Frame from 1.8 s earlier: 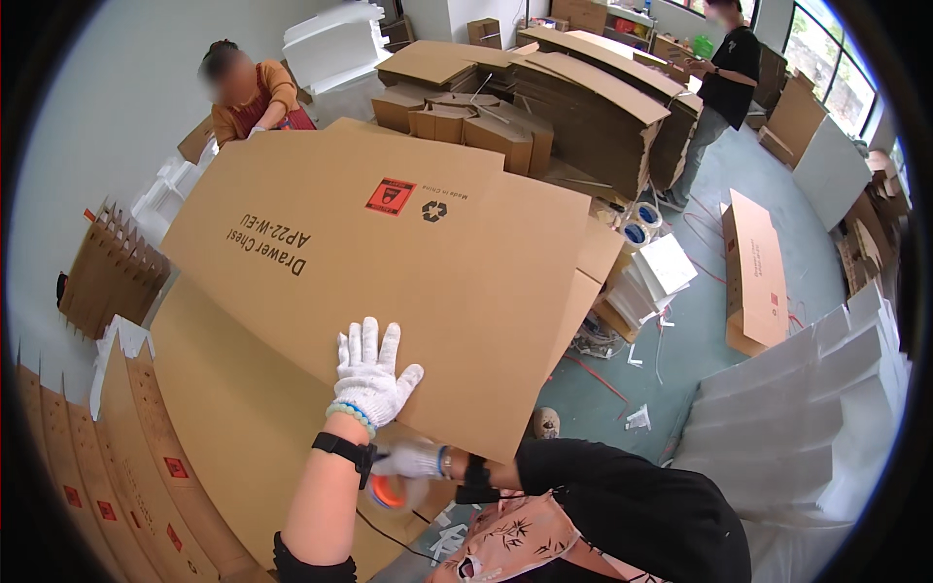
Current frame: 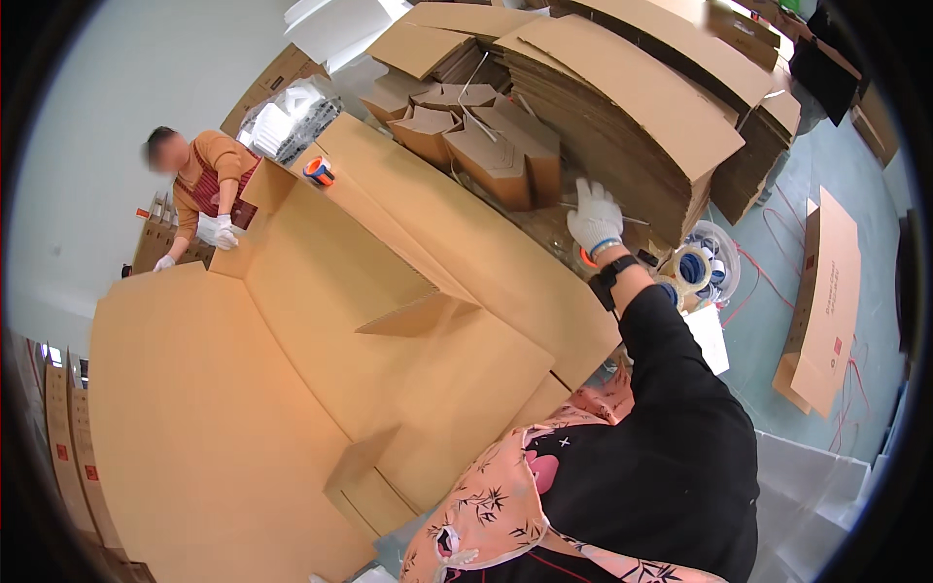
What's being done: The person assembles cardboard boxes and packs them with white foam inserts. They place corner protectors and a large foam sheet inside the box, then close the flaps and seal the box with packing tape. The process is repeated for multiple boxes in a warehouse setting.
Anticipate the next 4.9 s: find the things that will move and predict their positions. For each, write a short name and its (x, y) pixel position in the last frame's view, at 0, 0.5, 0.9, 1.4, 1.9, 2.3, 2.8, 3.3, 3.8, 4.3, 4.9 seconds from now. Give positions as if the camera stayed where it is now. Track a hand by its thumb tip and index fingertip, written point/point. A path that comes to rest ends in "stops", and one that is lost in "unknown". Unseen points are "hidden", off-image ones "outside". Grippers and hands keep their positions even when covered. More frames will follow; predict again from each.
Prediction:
printed cardboard box: (328, 357) (334, 333) (348, 334) (341, 308) (337, 330) (323, 342) (316, 378) (301, 362) (324, 349) (341, 324) (339, 342)
small cardboard corner pieces: hidden (546, 188) (560, 192) (431, 274) (441, 263) (322, 384) (334, 454) (373, 391) hidden hidden hidden
short cardboard liner strip: (634, 87) (634, 87) (634, 87) (634, 87) (634, 87) (634, 87) (634, 87) (634, 87) (634, 87) (614, 74) (237, 250)
left hand: (330, 573)/(316, 570) (332, 555)/(322, 561) (328, 413)/(311, 388) (394, 361)/(392, 352) (354, 478)/(335, 464) (346, 507)/(355, 497) (332, 464)/(345, 453) (334, 461)/(353, 446) (331, 476)/(343, 466) (310, 476)/(318, 471) (311, 479)/(317, 474)
right hand: (577, 213)/(583, 180) (561, 183)/(562, 166) (567, 185)/(576, 186) (444, 302)/(458, 305) (463, 256)/(469, 264) (317, 355)/(330, 352) (334, 461)/(346, 443) (362, 367)/(352, 366) (418, 363)/(455, 339) (620, 137)/(636, 113) (436, 228)/(384, 210)

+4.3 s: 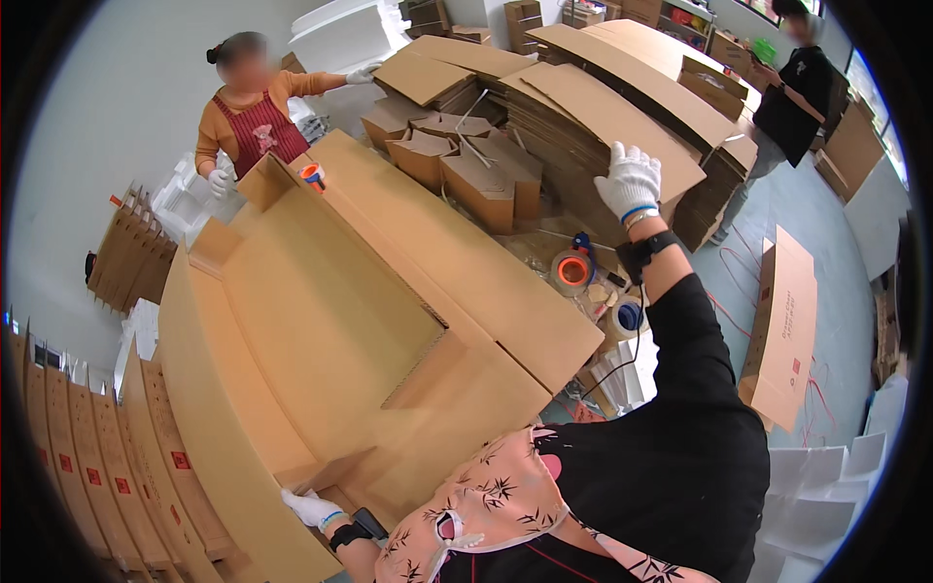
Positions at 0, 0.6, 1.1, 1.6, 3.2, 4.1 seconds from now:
printed cardboard box: (321, 328) (314, 348) (289, 313) (295, 316) (330, 263) (330, 263)
short cardboard liner strip: (605, 117) (309, 187) (348, 416) (366, 421) hidden hidden
left hand: (277, 488)/(283, 485) (277, 492)/(281, 489) (280, 489)/(281, 484) (314, 494)/(279, 473) (417, 493)/(379, 466) (434, 498)/(395, 471)
right hand: (604, 169)/(618, 150) (473, 211)/(439, 185) (383, 351)/(356, 365) (399, 374)/(394, 370) unknown

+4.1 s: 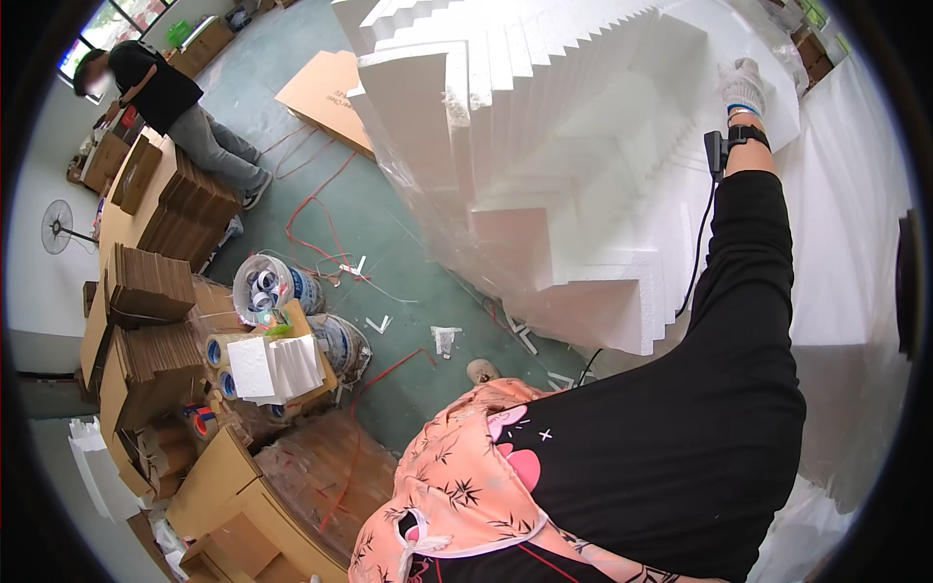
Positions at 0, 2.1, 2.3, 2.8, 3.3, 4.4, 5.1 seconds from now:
printed cardboard box: (241, 551) (241, 551) (241, 551) outside outside outside outside
white foam corner protector: (751, 80) outside outside outside outside outside outside
white foam corner protector: hidden outside outside outside outside (231, 578) outside
left hand: (313, 577)/outside outside outside outside outside outside outside
right hand: (720, 61)/(738, 60) outside outside outside outside (249, 570)/(249, 569) (296, 338)/(321, 324)

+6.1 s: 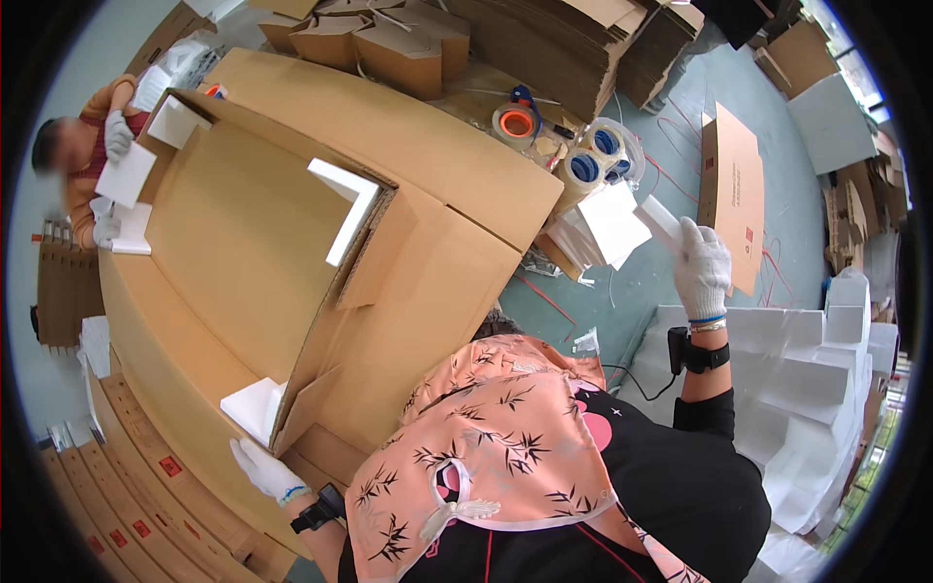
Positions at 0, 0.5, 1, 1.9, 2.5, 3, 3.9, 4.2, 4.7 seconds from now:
printed cardboard box: (226, 270) (253, 269) (235, 250) (236, 234) (230, 229) (246, 179) (268, 216) stops
small flat foam block: (660, 223) (339, 169) (331, 289) (331, 293) (338, 275) (338, 275) (338, 275) hidden hidden
long cardboard liner sheet: hidden hidden outside outside outside outside (348, 22) (301, 307) (263, 272)
left hand: (240, 439)/(234, 440) (259, 413)/(249, 407) (271, 412)/(257, 406) (270, 415)/(257, 407) (286, 444)/(271, 437) (328, 427)/(302, 432) (178, 478)/(159, 440) (180, 521)/(150, 459) (208, 465)/(205, 460)
right hand: (687, 246)/(684, 222) (438, 155)/(397, 114) (343, 287)/(325, 260) (335, 293)/(335, 263) (463, 83)/(456, 57) (658, 5)/(659, 5) (662, 22)/(646, 27) (548, 69)/(547, 82) (540, 104)/(399, 103)

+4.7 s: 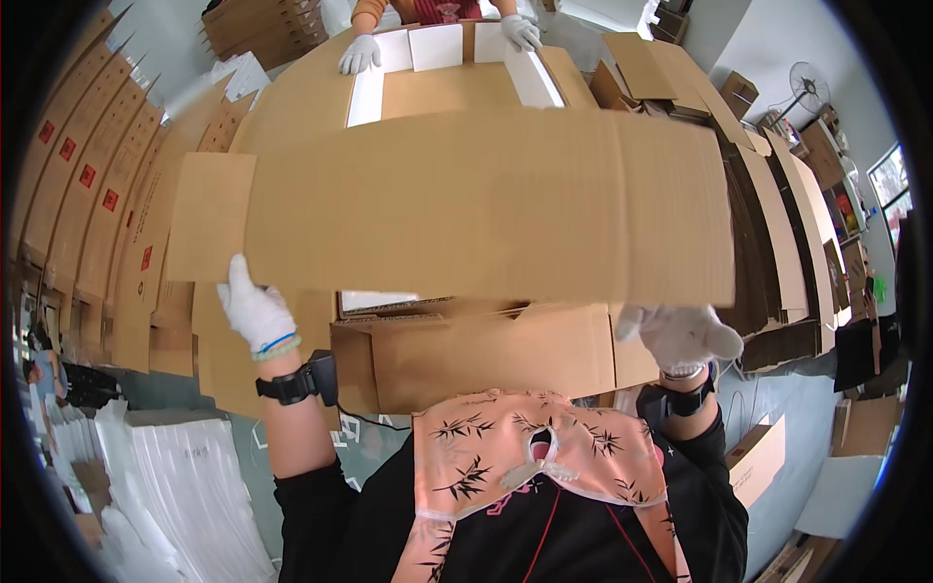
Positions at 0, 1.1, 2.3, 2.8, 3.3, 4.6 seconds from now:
printed cardboard box: (445, 321) (379, 180) (402, 220) (412, 199) (489, 306) (360, 204)
long cardboard liner sheet: (452, 211) (486, 257) hidden hidden hidden (470, 287)
large white foam sheet: hidden hidden hidden hidden outside (616, 115)
left hand: (233, 256)/(231, 249) (390, 260)/(389, 231) unknown
right hand: (732, 331)/(678, 249) (547, 253)/(561, 260) (519, 214)/(520, 208) (524, 210)/(524, 200) (547, 375)/(468, 392) (637, 287)/(643, 274)

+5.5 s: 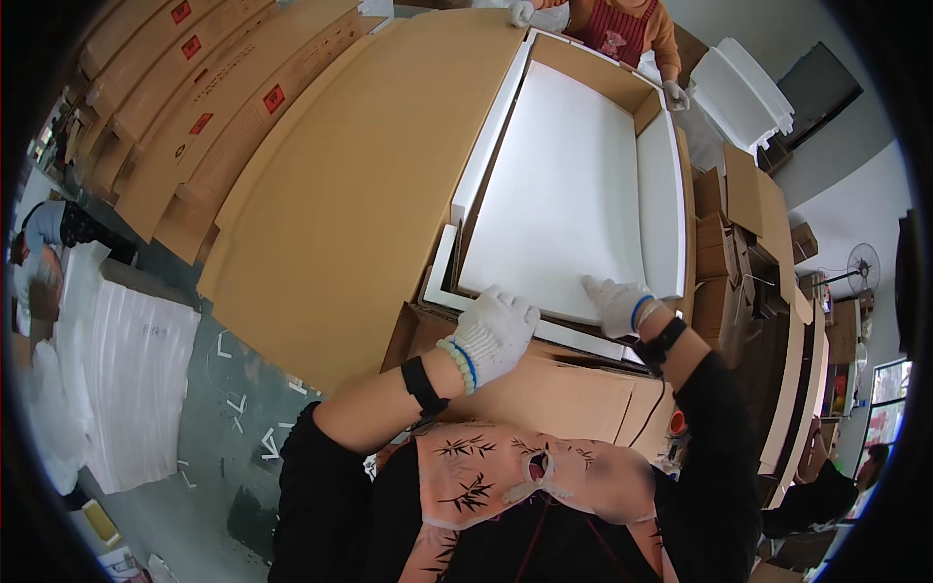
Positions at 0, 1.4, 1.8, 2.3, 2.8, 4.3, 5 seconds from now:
printed cardboard box: (496, 204) (615, 268) (486, 203) (216, 131) stops
flat cardboard box blank: hidden (699, 303) (699, 303) (699, 303) (471, 245) (538, 241) (601, 279)
left hand: (522, 338)/(521, 322) (325, 432)/(315, 425) (326, 398)/(316, 389) (294, 357)/(289, 349) (309, 367)/(302, 355) (233, 282)/(245, 281) (457, 473)/(458, 418)
right hand: (611, 320)/(592, 282) (646, 333)/(643, 316) (657, 437)/(668, 424) (454, 393)/(456, 382) (384, 391)/(384, 349) (408, 309)/(414, 303) (493, 346)/(504, 331)

